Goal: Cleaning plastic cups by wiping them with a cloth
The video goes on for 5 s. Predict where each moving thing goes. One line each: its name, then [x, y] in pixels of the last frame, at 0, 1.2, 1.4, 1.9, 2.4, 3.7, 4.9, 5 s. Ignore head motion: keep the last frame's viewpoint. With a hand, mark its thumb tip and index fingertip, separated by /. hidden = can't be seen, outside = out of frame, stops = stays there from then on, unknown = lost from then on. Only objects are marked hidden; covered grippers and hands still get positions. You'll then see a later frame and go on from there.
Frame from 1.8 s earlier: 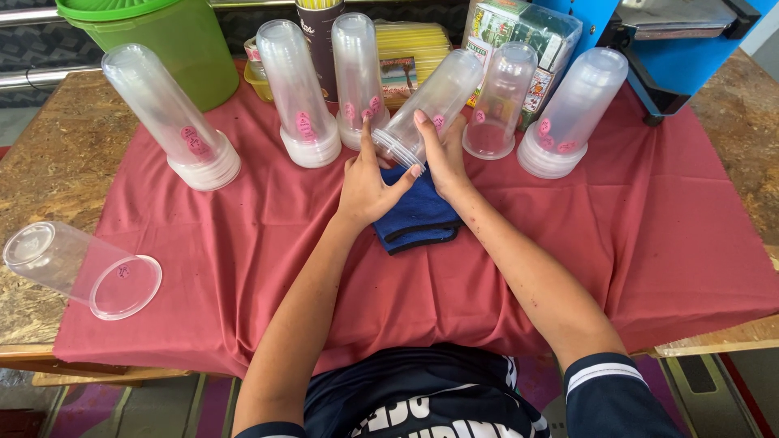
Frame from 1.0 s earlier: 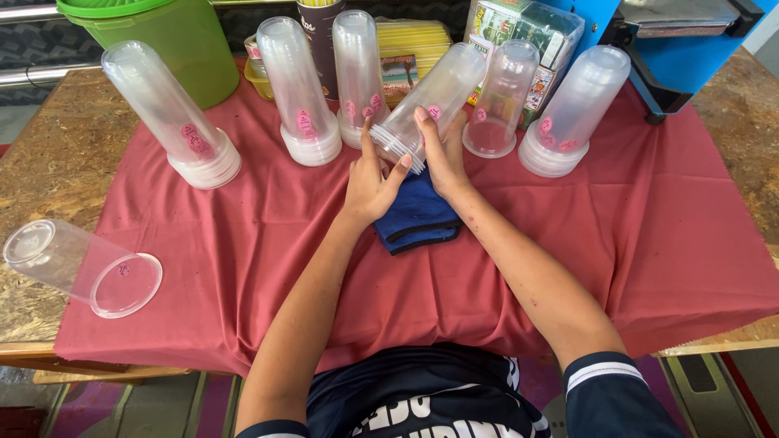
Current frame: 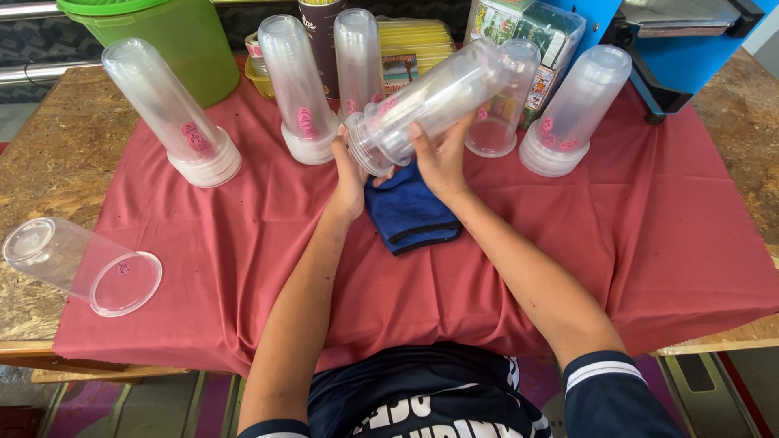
clear plastic cup with pink sticker: [441, 94] [529, 72] [509, 68] [492, 75] [476, 84] [420, 123] [424, 122] [427, 120]
short stack of clear plastic cups: [408, 119] [388, 100] [385, 87] [393, 91] [405, 110] [449, 76] [431, 81] [431, 87]
left hand: [349, 125]/[388, 127] [325, 129]/[376, 127] [337, 132]/[365, 125] [392, 155]/[357, 131] [399, 173]/[366, 122] [409, 162]/[405, 143] [405, 155]/[403, 142] [404, 158]/[403, 142]
right hand: [402, 123]/[460, 85] [506, 82]/[533, 64] [484, 87]/[524, 63] [460, 89]/[523, 39] [521, 64]/[461, 64] [418, 110]/[421, 94] [430, 97]/[438, 74] [435, 95]/[447, 64]

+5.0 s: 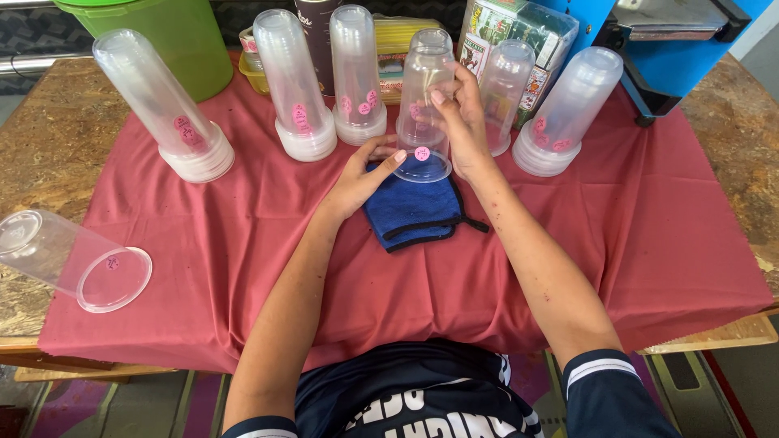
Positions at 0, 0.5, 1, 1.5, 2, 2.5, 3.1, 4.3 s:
clear plastic cup with pink sticker: [425, 118] [403, 95] [356, 115] [347, 128] [353, 139] [356, 143] [366, 145] [361, 134]
left hand: [402, 155]/[401, 140] [324, 119]/[373, 125] [361, 120]/[363, 99] [349, 113]/[349, 118] [353, 118]/[359, 123] [351, 126]/[370, 131] [359, 129]/[383, 133] [343, 119]/[374, 115]
right hand: [433, 93]/[445, 62] [462, 82]/[448, 70] [389, 171]/[389, 131] [374, 185]/[376, 161] [377, 176]/[385, 160] [378, 177]/[387, 162] [388, 183]/[393, 164] [399, 166]/[401, 154]

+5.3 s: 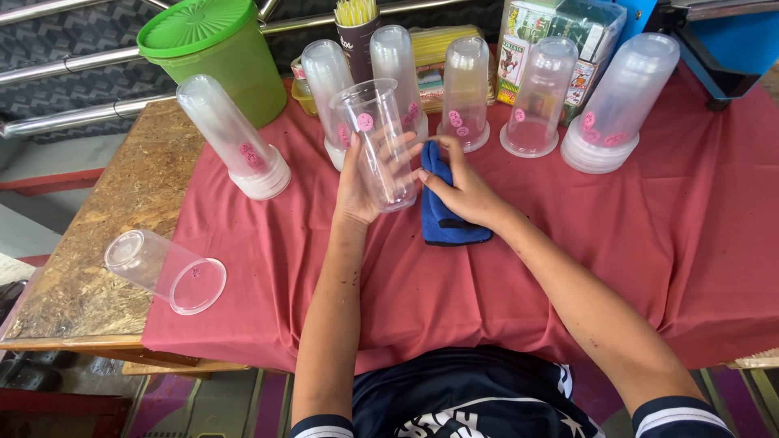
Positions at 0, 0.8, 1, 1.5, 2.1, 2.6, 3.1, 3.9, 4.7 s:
clear plastic cup with pink sticker: [379, 144] [413, 166] [389, 153] [387, 154] [386, 158] [382, 158] [390, 155] [377, 148] [403, 169]
blue cloth with black trim: [448, 201] [455, 191] [444, 212] [448, 206] [448, 193] [453, 189] [457, 192] [443, 209] [439, 144]
left hand: [352, 134]/[396, 124] [387, 134]/[428, 150] [354, 129]/[400, 138] [356, 129]/[402, 139] [349, 133]/[406, 138] [340, 128]/[406, 132] [359, 129]/[404, 146] [339, 125]/[392, 138] [382, 135]/[421, 161]
right hand: [421, 176]/[428, 143] [438, 158]/[433, 140] [411, 194]/[401, 176] [414, 191]/[401, 169] [443, 160]/[418, 139] [442, 164]/[440, 146] [458, 157]/[469, 141] [419, 223]/[437, 182] [434, 162]/[445, 119]

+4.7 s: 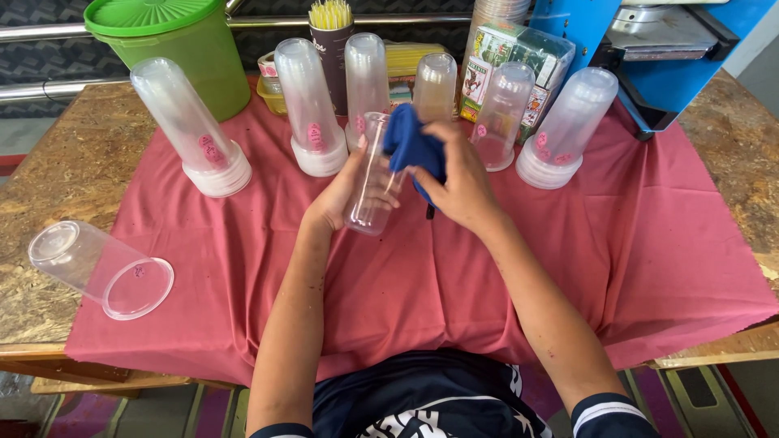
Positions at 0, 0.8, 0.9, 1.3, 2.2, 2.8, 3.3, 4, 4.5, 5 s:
clear plastic cup with pink sticker: [377, 173] [358, 146] [349, 147] [367, 163] [364, 161] [384, 177] [375, 168] [372, 172] [368, 172] [378, 176]
blue cloth with black trim: [415, 151] [372, 182] [367, 190] [374, 167] [358, 185] [397, 148] [375, 164] [374, 178] [369, 176] [392, 158]
left hand: [360, 138]/[395, 167] [330, 123]/[368, 135] [322, 120]/[359, 132] [350, 124]/[383, 140] [344, 132]/[364, 146] [371, 148]/[374, 151] [353, 138]/[369, 146] [349, 138]/[365, 144] [345, 144]/[359, 146] [365, 143]/[374, 152]
right hand: [411, 167]/[424, 127] [400, 201]/[363, 169] [398, 205]/[358, 176] [402, 183]/[372, 150] [383, 197]/[346, 177] [416, 167]/[391, 131] [397, 184]/[371, 153] [378, 192]/[357, 173] [373, 190]/[357, 164] [403, 176]/[382, 149]

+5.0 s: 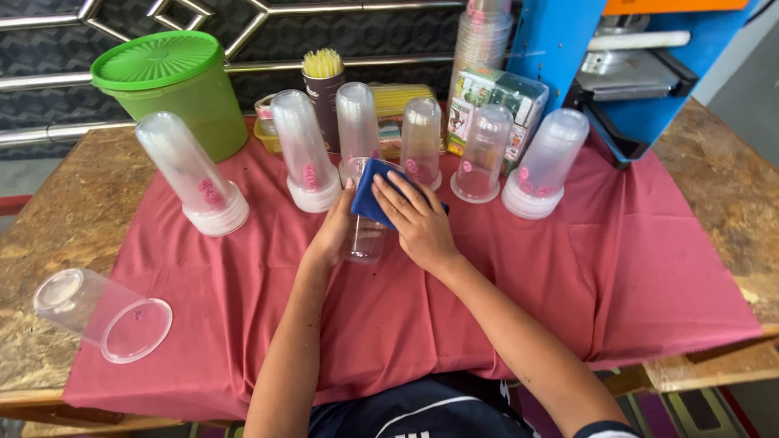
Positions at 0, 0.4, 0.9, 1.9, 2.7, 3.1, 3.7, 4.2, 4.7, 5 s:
blue cloth with black trim: [382, 193] [371, 211] [362, 224] [386, 201] [386, 204] [374, 219] [383, 204] [382, 200] [369, 217] [372, 224]
left hand: [356, 179]/[366, 185] [346, 174]/[368, 182] [350, 183]/[370, 196] [332, 180]/[343, 181] [344, 182]/[346, 178] [358, 182]/[342, 185] [366, 177]/[348, 176] [367, 183]/[350, 180] [339, 172]/[349, 174] [337, 178]/[349, 178]
right hand: [394, 210]/[372, 185] [377, 231]/[353, 213] [374, 235]/[343, 225] [393, 230]/[391, 191] [391, 235]/[399, 217] [386, 240]/[390, 231] [389, 229]/[392, 200] [387, 225]/[388, 194] [387, 229]/[369, 211] [392, 233]/[370, 221]

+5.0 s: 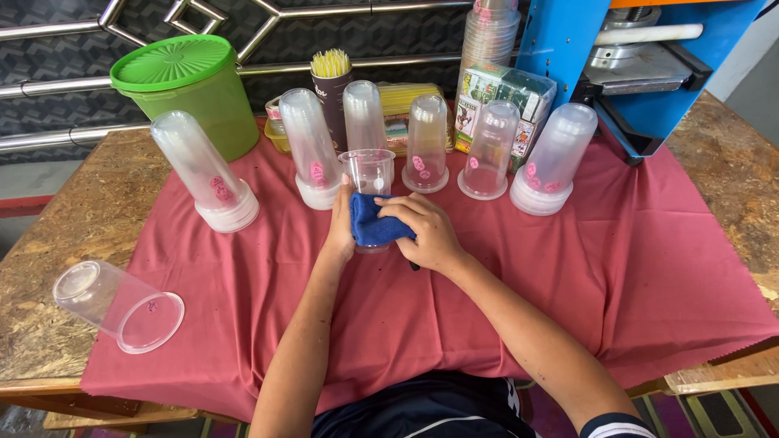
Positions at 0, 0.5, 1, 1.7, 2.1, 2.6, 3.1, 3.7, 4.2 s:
blue cloth with black trim: [377, 220] [388, 201] [400, 187] [378, 223] [373, 230] [391, 200] [397, 192] [391, 199] [403, 185]
left hand: [344, 174]/[356, 176] [361, 173]/[358, 181] [373, 175]/[367, 171] [336, 178]/[354, 174] [339, 170]/[361, 172] [360, 176]/[367, 179] [349, 172]/[369, 191] [348, 173]/[367, 174] [354, 176]/[365, 178]
right hand: [397, 229]/[375, 216] [410, 211]/[392, 196] [414, 200]/[405, 185] [397, 227]/[379, 215] [388, 235]/[376, 226] [406, 210]/[395, 197] [410, 204]/[403, 190] [404, 210]/[395, 196] [416, 199]/[410, 184]

